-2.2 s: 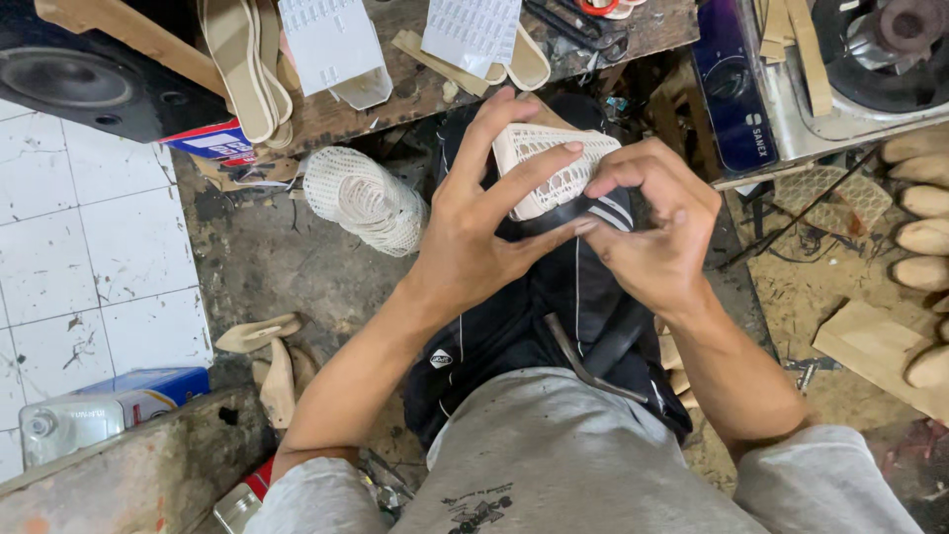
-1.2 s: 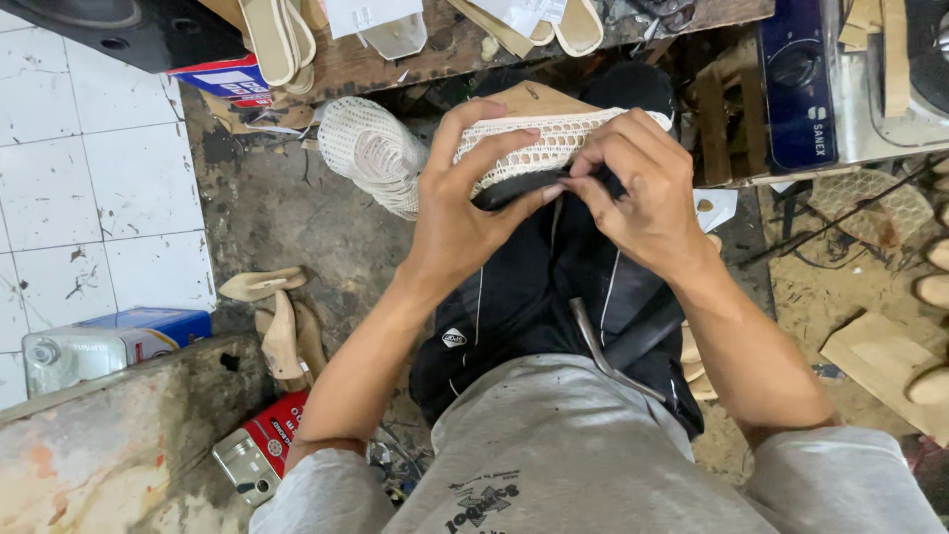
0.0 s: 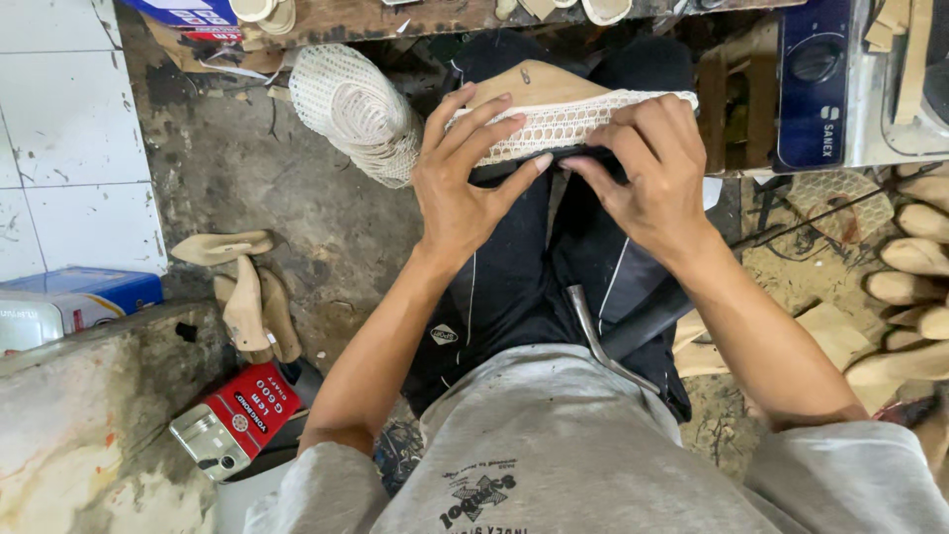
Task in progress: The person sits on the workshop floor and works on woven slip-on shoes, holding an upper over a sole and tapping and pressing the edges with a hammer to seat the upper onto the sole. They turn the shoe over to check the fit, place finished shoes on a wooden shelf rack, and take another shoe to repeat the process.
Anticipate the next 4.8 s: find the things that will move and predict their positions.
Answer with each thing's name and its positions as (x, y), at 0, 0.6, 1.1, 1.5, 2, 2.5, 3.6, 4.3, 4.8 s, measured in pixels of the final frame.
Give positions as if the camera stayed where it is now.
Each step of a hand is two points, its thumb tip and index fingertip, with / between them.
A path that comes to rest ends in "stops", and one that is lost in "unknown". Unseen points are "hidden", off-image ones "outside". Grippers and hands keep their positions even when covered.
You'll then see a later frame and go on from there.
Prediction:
cream woven shoe with black sole on a wooden last: (556, 125) (573, 126) (561, 127) (552, 131) (547, 133) (585, 106) (585, 183) (612, 193) (576, 183)
left hand: (540, 158)/(520, 120) (575, 159)/(571, 109) (615, 157)/(624, 100) (642, 160)/(655, 100) (636, 158)/(647, 111) (636, 134)/(648, 56) (573, 256)/(584, 176) (591, 246)/(601, 216) (561, 252)/(560, 185)
right hand: (580, 169)/(604, 143) (615, 166)/(643, 140) (633, 155)/(665, 136) (649, 150)/(679, 134) (641, 164)/(655, 118) (648, 148)/(688, 32) (593, 233)/(608, 224) (578, 250)/(622, 234) (573, 236)/(587, 241)

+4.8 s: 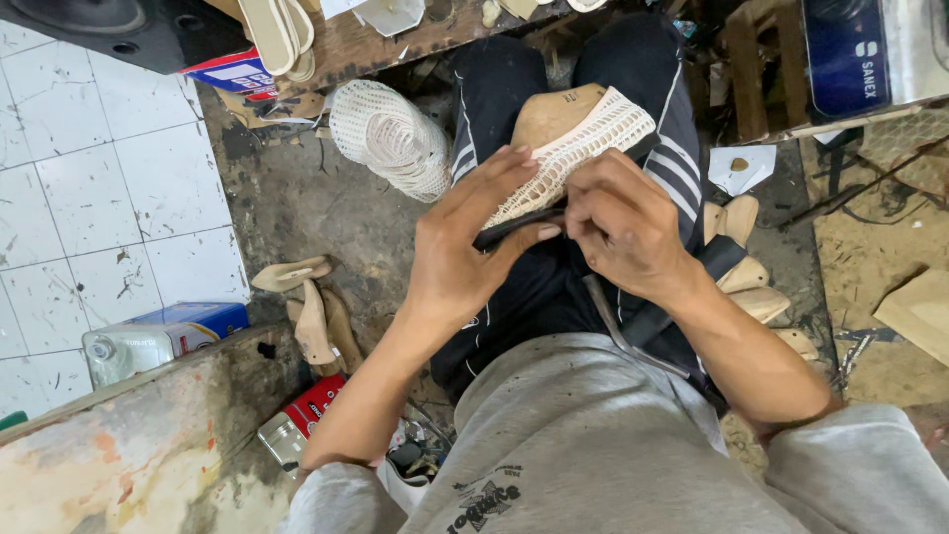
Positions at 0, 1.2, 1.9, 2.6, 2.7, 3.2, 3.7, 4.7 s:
cream woven shoe with black sole on a wooden last: (558, 163) (544, 154) (559, 139) (563, 144) (561, 143) (558, 127) (550, 138) (535, 138)
left hand: (550, 231)/(533, 165) (518, 210)/(497, 167) (571, 190)/(555, 166) (586, 178)/(554, 178) (583, 176)/(552, 180) (579, 158)/(548, 158) (549, 177)/(530, 172) (510, 175)/(499, 131)
right hand: (571, 217)/(580, 218) (528, 207)/(546, 189) (636, 173)/(652, 124) (643, 177)/(652, 146) (635, 173)/(644, 136) (621, 153)/(626, 105) (575, 176)/(578, 151) (544, 180)/(545, 121)

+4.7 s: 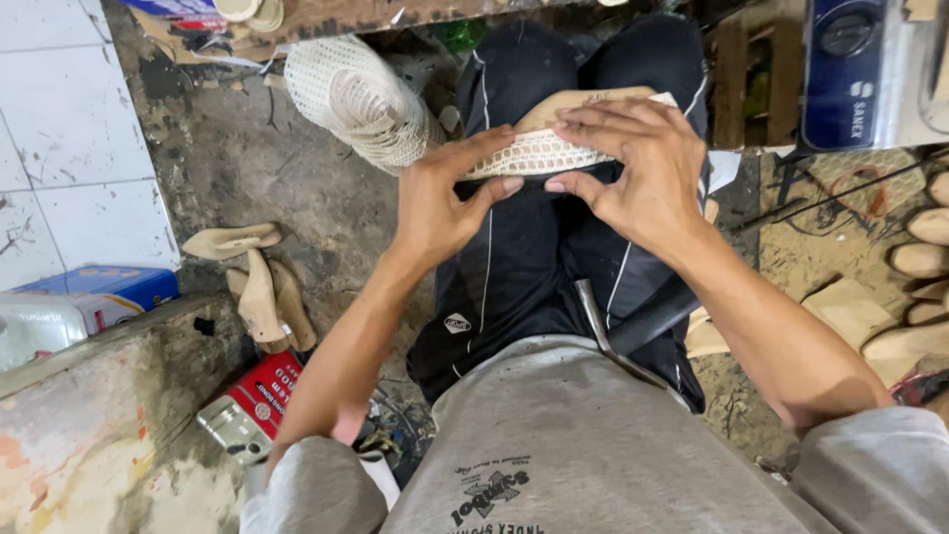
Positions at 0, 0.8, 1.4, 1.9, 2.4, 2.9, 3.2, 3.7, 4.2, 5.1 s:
cream woven shoe with black sole on a wooden last: (549, 145) (538, 140) (514, 180) (550, 200) (581, 249) (578, 251) (582, 248) (585, 237) (584, 246) (595, 255)
cobbler's hammer with black handle: (612, 346) (612, 346) (612, 346) (625, 357) (745, 290) (693, 261) (707, 210) (701, 205) (700, 153) (692, 113)
left hand: (517, 181)/(511, 132) (460, 175)/(464, 142) (387, 107)/(477, 38) (496, 73)/(590, 57) (606, 122)/(628, 152) (577, 113)/(622, 166) (582, 116)/(623, 172) (582, 112)/(626, 168) (588, 121)/(630, 176) (597, 132)/(637, 179)
right hand: (552, 190)/(561, 128) (552, 188)/(554, 110) (586, 240)/(559, 210) (656, 358)/(620, 331) (699, 287)/(696, 255) (653, 261)/(649, 241) (648, 230)/(641, 210) (674, 209)/(663, 204) (649, 190)/(643, 168) (627, 154)/(625, 132)

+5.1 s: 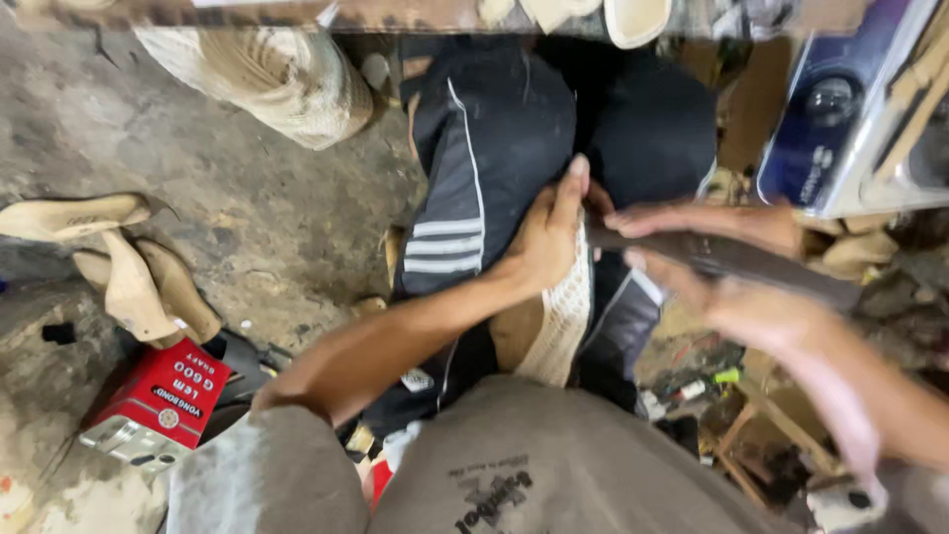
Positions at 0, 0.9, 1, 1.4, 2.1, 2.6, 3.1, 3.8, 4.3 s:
cream woven shoe with black sole on a wooden last: (558, 304) (694, 362) (686, 360) (666, 405) (633, 410) (613, 396) (580, 298) (559, 249) (558, 256)
cobbler's hammer with black handle: (712, 257) (770, 449) (763, 455) (768, 487) (769, 488) (782, 480) (691, 448) (681, 415) (670, 395)
left hand: (573, 168)/(605, 219) (832, 314)/(829, 298) (798, 306)/(787, 306) (771, 392)/(736, 367) (729, 430)/(711, 420) (674, 433)/(703, 402) (603, 354)/(508, 254) (579, 310)/(534, 256) (575, 318)/(535, 262)
right hand: (623, 254)/(623, 226) (759, 434)/(769, 385) (727, 434)/(742, 395) (727, 464)/(732, 426) (712, 451)/(718, 421) (704, 452)/(704, 427) (670, 448)/(664, 412) (653, 404)/(646, 382) (647, 394)/(636, 371)

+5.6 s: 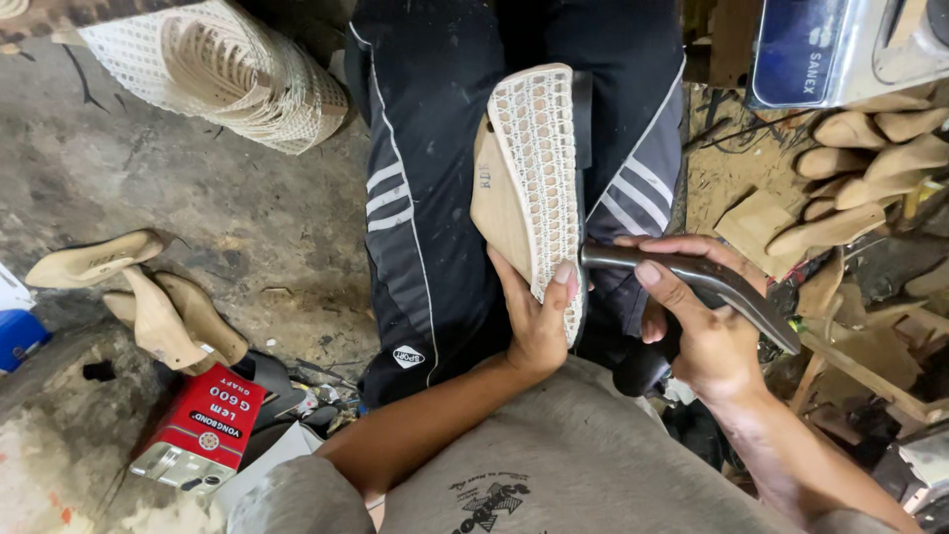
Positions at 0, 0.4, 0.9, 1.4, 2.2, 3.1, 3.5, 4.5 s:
cream woven shoe with black sole on a wooden last: (534, 193) (537, 201) (530, 186) (535, 256) (548, 241) (554, 229) (548, 241) (613, 269)
cobbler's hammer with black handle: (694, 274) (696, 233) (692, 182) (670, 252) (680, 257) (703, 210) (745, 159) (751, 336)
left hand: (563, 269)/(506, 221) (568, 269)/(516, 215) (570, 254)/(510, 204) (546, 178)/(561, 137) (580, 172)/(574, 153) (583, 179)/(577, 156) (573, 177)/(570, 155) (626, 256)/(606, 270)
right hand: (646, 269)/(647, 251) (642, 228)/(647, 207) (646, 179)/(644, 157) (660, 247)/(634, 225) (651, 252)/(642, 231) (682, 206)/(663, 189) (676, 177)/(665, 157) (725, 329)/(717, 281)

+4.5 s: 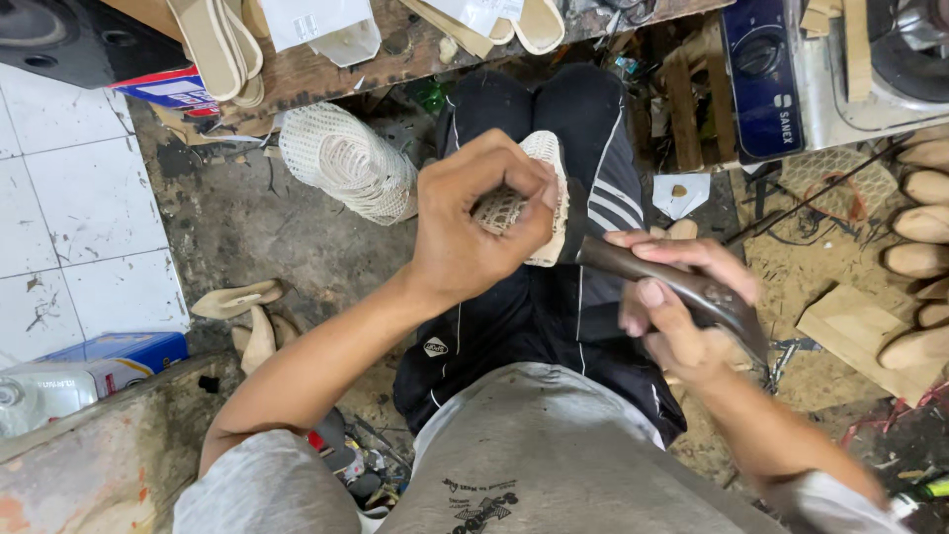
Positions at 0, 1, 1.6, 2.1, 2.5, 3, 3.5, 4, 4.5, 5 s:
cream woven shoe with black sole on a wooden last: (537, 200) (520, 202) (535, 258) (553, 260) (556, 255) (556, 262) (556, 257) (549, 266) (551, 263) (555, 273)
cobbler's hammer with black handle: (685, 285) (709, 245) (675, 319) (689, 348) (679, 332) (673, 317) (684, 284) (671, 323) (655, 302) (657, 273)
left hand: (546, 192)/(529, 198) (534, 229)/(515, 227) (517, 255)/(543, 251) (548, 286)/(557, 270) (553, 293)/(553, 276) (554, 301)/(553, 285) (557, 300)/(551, 283) (548, 310)/(541, 288) (548, 312)/(543, 292) (553, 322)/(545, 298)
right hand: (658, 277)/(649, 240) (639, 267)/(624, 240) (674, 327)/(644, 308) (644, 350)/(638, 333) (643, 328)/(632, 319) (643, 314)/(635, 305) (626, 311)/(614, 294) (638, 318)/(630, 308) (623, 295)/(616, 287) (632, 271)/(626, 263)

